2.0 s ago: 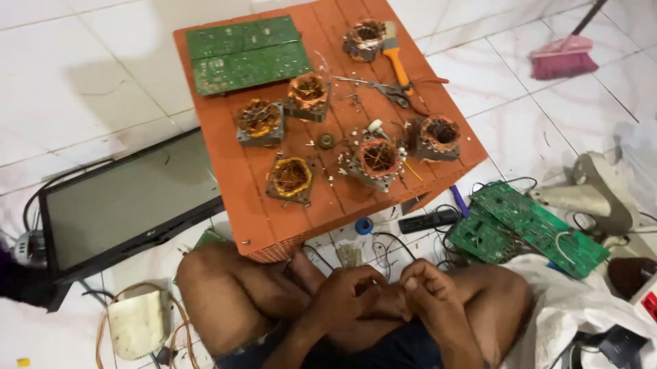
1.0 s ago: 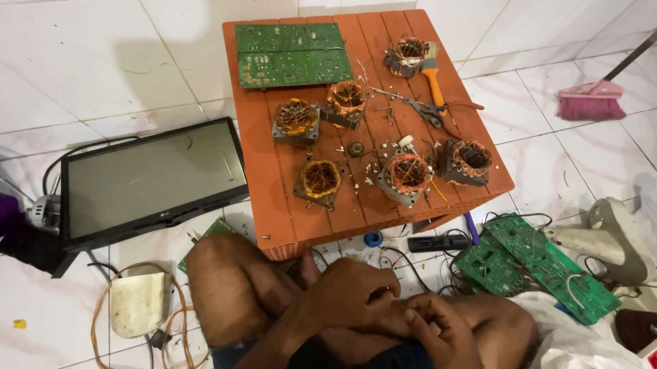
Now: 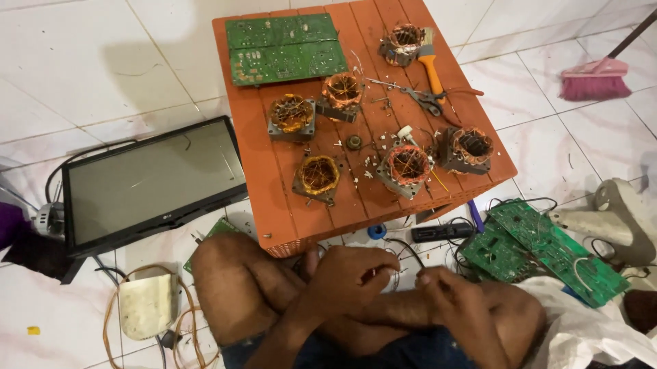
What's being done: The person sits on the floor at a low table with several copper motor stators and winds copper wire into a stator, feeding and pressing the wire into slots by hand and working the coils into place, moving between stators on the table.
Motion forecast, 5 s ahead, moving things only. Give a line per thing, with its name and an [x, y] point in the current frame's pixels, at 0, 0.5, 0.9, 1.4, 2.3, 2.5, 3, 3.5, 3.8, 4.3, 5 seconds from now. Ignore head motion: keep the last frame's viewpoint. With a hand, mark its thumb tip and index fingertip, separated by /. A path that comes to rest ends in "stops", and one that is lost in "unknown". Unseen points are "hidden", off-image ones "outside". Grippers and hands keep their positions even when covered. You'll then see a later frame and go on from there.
thin copper wire: [410, 273] [429, 253] [436, 198] [427, 185] [431, 206] [441, 214] [413, 226] [430, 225] [441, 209] [428, 197] [417, 193]
left hand: [384, 274]/[396, 267] [406, 236]/[418, 209] [402, 193]/[404, 167] [401, 188]/[410, 165] [413, 213]/[410, 210] [415, 220]/[411, 218] [409, 221]/[406, 222] [405, 210]/[412, 199] [401, 204]/[402, 175] [401, 195]/[403, 166] [403, 195]/[402, 165]
right hand: [425, 285]/[419, 283] [442, 266]/[443, 252] [448, 214]/[451, 208] [437, 192]/[437, 191] [446, 216]/[451, 210] [465, 221]/[467, 218] [414, 246]/[418, 226] [446, 251]/[447, 245] [455, 222]/[455, 227] [438, 208]/[438, 213] [424, 200]/[422, 203]

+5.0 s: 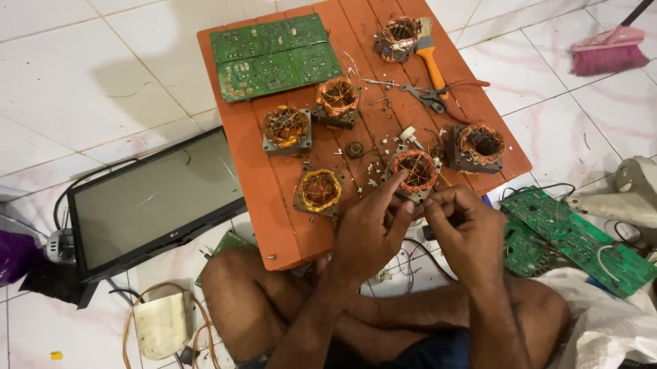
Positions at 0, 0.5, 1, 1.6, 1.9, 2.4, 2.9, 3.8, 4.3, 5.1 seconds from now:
thin copper wire: [424, 197] [426, 197] [428, 189] [426, 206] [423, 224] [430, 212] [413, 222] [430, 195] [420, 197] [417, 194]
left hand: [409, 204]/[405, 171] [406, 203]/[404, 171] [406, 206]/[399, 172] [407, 212]/[409, 201] [402, 221]/[404, 216] [401, 239]/[407, 235] [405, 234]/[409, 226] [401, 203]/[402, 174] [398, 198]/[404, 168] [398, 196]/[404, 168]
right hand: [431, 204]/[429, 207] [432, 206]/[433, 209] [440, 197]/[440, 195] [448, 222]/[449, 212] [445, 242]/[447, 229] [460, 208]/[470, 201] [454, 227]/[510, 182] [444, 211]/[449, 201] [435, 202]/[437, 208] [429, 204]/[423, 207]

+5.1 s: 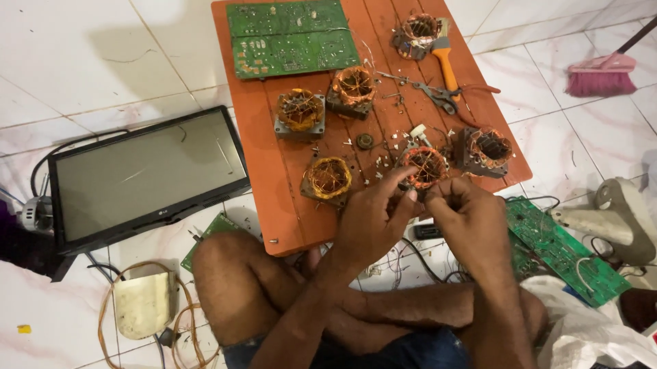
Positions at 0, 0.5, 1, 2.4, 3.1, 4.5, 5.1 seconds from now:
thin copper wire: [424, 194] [420, 191] [421, 190] [423, 188] [415, 187] [400, 161] [413, 163]
left hand: [410, 194]/[417, 167] [412, 191]/[417, 164] [411, 188]/[419, 165] [417, 176]/[421, 166] [415, 179]/[412, 173] [407, 185]/[401, 173] [400, 167]/[400, 164]
right hand: [435, 206]/[429, 208] [427, 198]/[420, 203] [428, 198]/[423, 203] [419, 193]/[414, 208] [418, 190]/[413, 203] [409, 167]/[413, 164] [423, 173]/[423, 159]

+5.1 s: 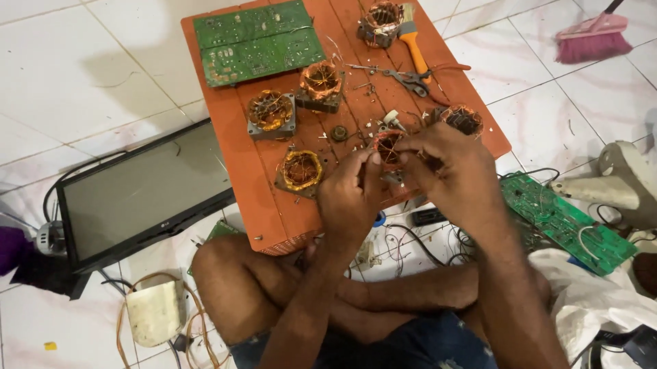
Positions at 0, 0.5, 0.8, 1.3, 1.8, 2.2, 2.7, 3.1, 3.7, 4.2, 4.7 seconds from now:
thin copper wire: [389, 152] [382, 155] [380, 159] [386, 163] [390, 167] [388, 164] [382, 154] [387, 158] [404, 178] [413, 181] [417, 171]
left hand: [376, 157]/[377, 153] [377, 155]/[377, 155] [378, 155]/[378, 157] [385, 170]/[384, 180] [387, 172]/[388, 170] [373, 168]/[384, 159] [376, 172]/[387, 163] [376, 172]/[385, 165] [378, 171]/[388, 168] [397, 172]/[398, 159] [396, 171]/[398, 162]
right hand: [401, 160]/[399, 147] [390, 176]/[387, 157] [386, 168]/[386, 161] [389, 156]/[387, 154] [392, 166]/[386, 164] [400, 162]/[399, 160] [385, 149]/[382, 145] [387, 149]/[392, 150] [435, 182]/[431, 181] [435, 180]/[432, 177] [425, 169]/[431, 159]

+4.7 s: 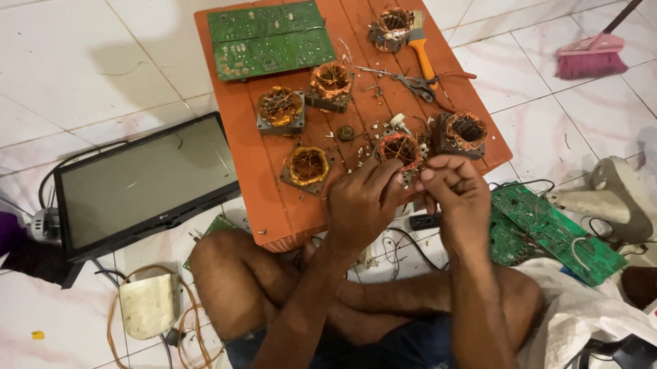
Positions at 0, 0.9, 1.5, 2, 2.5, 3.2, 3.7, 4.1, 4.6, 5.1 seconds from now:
stator with reddish copper coils: [397, 154] [392, 134] [384, 120] [377, 122] [371, 120] [376, 121] [380, 119] [393, 127] [400, 130] [387, 132]
thin copper wire: [418, 173] [414, 126] [399, 117] [400, 119] [391, 122] [394, 127] [396, 122] [397, 132] [402, 121] [386, 110]
left hand: [399, 171]/[401, 162] [393, 147]/[391, 136] [383, 133]/[382, 119] [383, 137]/[377, 112] [381, 140]/[376, 121] [385, 138]/[385, 126] [389, 134]/[379, 138] [380, 128]/[375, 142] [380, 113]/[371, 115] [358, 101]/[348, 83]
right hand: [425, 172]/[431, 162] [420, 132]/[423, 123] [407, 122]/[408, 115] [414, 126]/[416, 121] [407, 131]/[408, 126] [400, 133]/[401, 126] [402, 134]/[403, 127] [404, 137]/[408, 132] [412, 131]/[413, 133] [406, 129]/[407, 130]

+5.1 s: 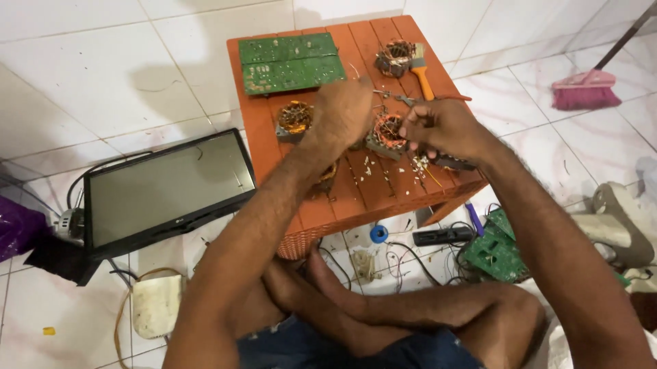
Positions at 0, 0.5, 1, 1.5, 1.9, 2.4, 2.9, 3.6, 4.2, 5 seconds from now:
stator with reddish copper coils: [388, 135] [388, 137] [392, 133] [391, 136] [393, 137] [389, 141] [389, 141] [389, 143] [381, 139] [372, 140]
thin copper wire: [388, 119] [373, 112] [379, 113] [377, 110] [391, 115] [400, 125] [405, 128] [398, 127] [397, 133] [389, 134]
left hand: [363, 112]/[355, 97] [358, 109]/[354, 101] [392, 148]/[387, 124] [403, 144]/[385, 134] [395, 151]/[387, 138] [391, 161]/[377, 119] [394, 154]/[370, 101] [392, 160]/[382, 123] [383, 154]/[379, 125] [374, 153]/[360, 125]
right hand: [404, 134]/[406, 136] [381, 134]/[377, 125] [381, 113]/[380, 110] [377, 116]/[376, 113] [397, 115]/[393, 118] [404, 129]/[406, 127] [414, 135]/[415, 133] [400, 121]/[398, 118] [399, 130]/[400, 125] [403, 137]/[399, 134]

